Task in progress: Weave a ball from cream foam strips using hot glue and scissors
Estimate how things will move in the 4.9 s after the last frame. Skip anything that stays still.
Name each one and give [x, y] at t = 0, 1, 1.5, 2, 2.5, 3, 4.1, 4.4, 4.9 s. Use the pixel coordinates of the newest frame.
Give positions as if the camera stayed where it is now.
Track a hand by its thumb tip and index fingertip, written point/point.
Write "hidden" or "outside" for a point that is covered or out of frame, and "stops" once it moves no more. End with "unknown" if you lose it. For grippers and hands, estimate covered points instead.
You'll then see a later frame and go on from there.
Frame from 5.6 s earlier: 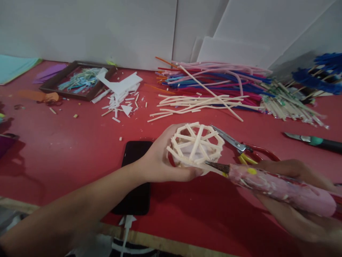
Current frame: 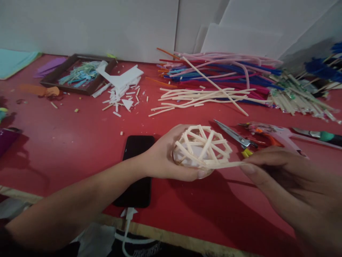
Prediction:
woven cream foam ball: [202, 150] [206, 161] [205, 162] [205, 169] [210, 156] [206, 147] [210, 145] stops
long cream foam strip: [230, 165] [237, 179] [234, 181] [234, 188] [235, 178] [222, 162] [222, 157] [222, 158] [220, 158]
left hand: [206, 181]/[207, 138] [195, 196]/[215, 149] [191, 198]/[213, 151] [190, 204]/[219, 159] [198, 185]/[208, 136] [193, 162]/[200, 122] [197, 153]/[197, 150] [199, 150]/[196, 151] [194, 148]/[204, 145]
right hand: [244, 162]/[245, 169] [248, 174]/[244, 174] [241, 172]/[239, 175] [243, 179]/[232, 180] [243, 172]/[235, 174] [230, 161]/[221, 161] [228, 157]/[220, 157] stops

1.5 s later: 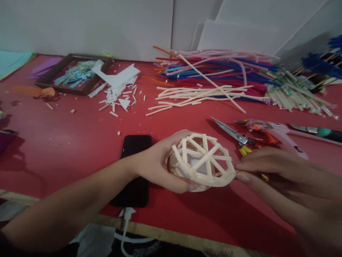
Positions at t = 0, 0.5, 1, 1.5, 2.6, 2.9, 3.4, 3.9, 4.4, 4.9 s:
woven cream foam ball: [202, 161] [201, 167] [206, 154] [203, 145] [207, 143] [207, 144] [208, 144] [205, 143] [206, 145] [207, 146]
long cream foam strip: [230, 178] [230, 186] [231, 176] [218, 160] [219, 155] [219, 156] [217, 156] [207, 160] [206, 165] [205, 165]
left hand: [188, 197]/[209, 149] [187, 203]/[215, 157] [195, 184]/[204, 135] [190, 161]/[197, 120] [194, 151]/[194, 149] [196, 149]/[193, 150] [191, 147]/[201, 144] [202, 160]/[208, 155] [194, 155]/[199, 152] [201, 160]/[198, 154]
right hand: [237, 169]/[235, 173] [239, 177]/[228, 177] [239, 170]/[231, 172] [227, 159]/[217, 159] [225, 155]/[217, 155] [226, 156]/[218, 155] [224, 155]/[217, 155] [215, 162]/[206, 160] [213, 165]/[204, 166] [214, 165]/[207, 169]

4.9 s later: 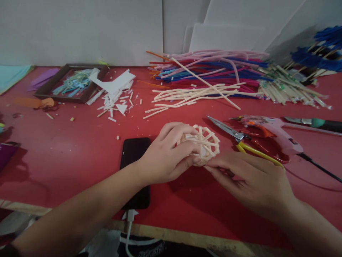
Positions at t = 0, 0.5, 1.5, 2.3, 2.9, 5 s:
woven cream foam ball: [203, 145] [203, 145] [202, 145] [197, 145] [201, 142] [195, 136]
long cream foam strip: [203, 163] [204, 165] [206, 159] [204, 160] [205, 158] [237, 169]
left hand: [198, 159]/[196, 153] [194, 154]/[196, 153] [186, 151]/[197, 153] [169, 125]/[179, 124] [192, 153]/[197, 152] [188, 151]/[193, 150]
right hand: [212, 163]/[205, 167] [211, 166]/[206, 171] [213, 159]/[206, 158] [210, 157]/[203, 161] [210, 158]/[205, 159] unknown

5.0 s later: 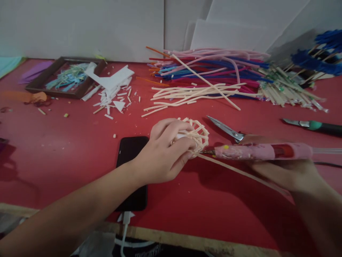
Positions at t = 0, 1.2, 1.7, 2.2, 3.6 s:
pink hot glue gun: hidden [261, 153] [265, 151] [269, 151] [267, 163]
long cream foam strip: [238, 171] [235, 170] [237, 170] [235, 171] [209, 153]

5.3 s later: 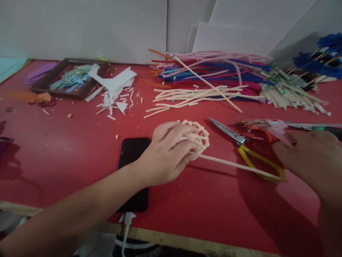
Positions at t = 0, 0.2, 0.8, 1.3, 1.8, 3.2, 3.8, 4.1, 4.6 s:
woven cream foam ball: [196, 139] [195, 138] [197, 140] [200, 145] [202, 147] [203, 149] [200, 145] stops
long cream foam strip: [238, 166] [230, 164] [212, 159] [216, 164] [216, 169] [213, 161] [212, 160] stops
left hand: [191, 152]/[196, 152] [193, 152]/[197, 151] [196, 156]/[198, 154] [196, 161]/[204, 159] [201, 168]/[203, 162] [197, 162]/[203, 162] [192, 139]/[185, 145] [174, 108]/[169, 123] [177, 109]/[166, 136]

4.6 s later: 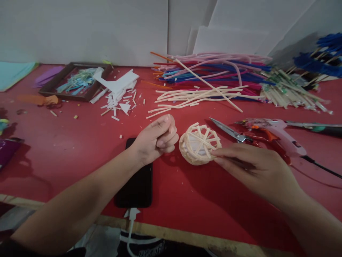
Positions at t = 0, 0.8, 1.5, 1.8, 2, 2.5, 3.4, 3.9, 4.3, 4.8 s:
woven cream foam ball: [199, 144] [199, 144] [202, 139] [202, 138] [202, 139] [198, 137] stops
pink hot glue gun: [277, 131] [277, 131] [277, 131] [277, 131] [277, 131] [277, 131] [306, 98] [286, 133] [266, 168] [262, 171]
long cream foam strip: [212, 157] [209, 156] [206, 158] [208, 158] [209, 158] [236, 167] [235, 172] [233, 169] [234, 172] [234, 173]
left hand: [178, 109]/[168, 135] [141, 97]/[140, 110] [200, 157]/[204, 153] [203, 156]/[204, 154] [202, 154]/[205, 151] [197, 150]/[198, 150] [197, 153]/[199, 148] [194, 152]/[197, 151] [195, 154]/[197, 151] [195, 155]/[199, 150]
right hand: [217, 156]/[209, 156] [217, 156]/[208, 157] [211, 159]/[202, 159] [212, 158]/[209, 158] [211, 159]/[208, 159] [262, 129]/[267, 134] [283, 123]/[289, 126] unknown

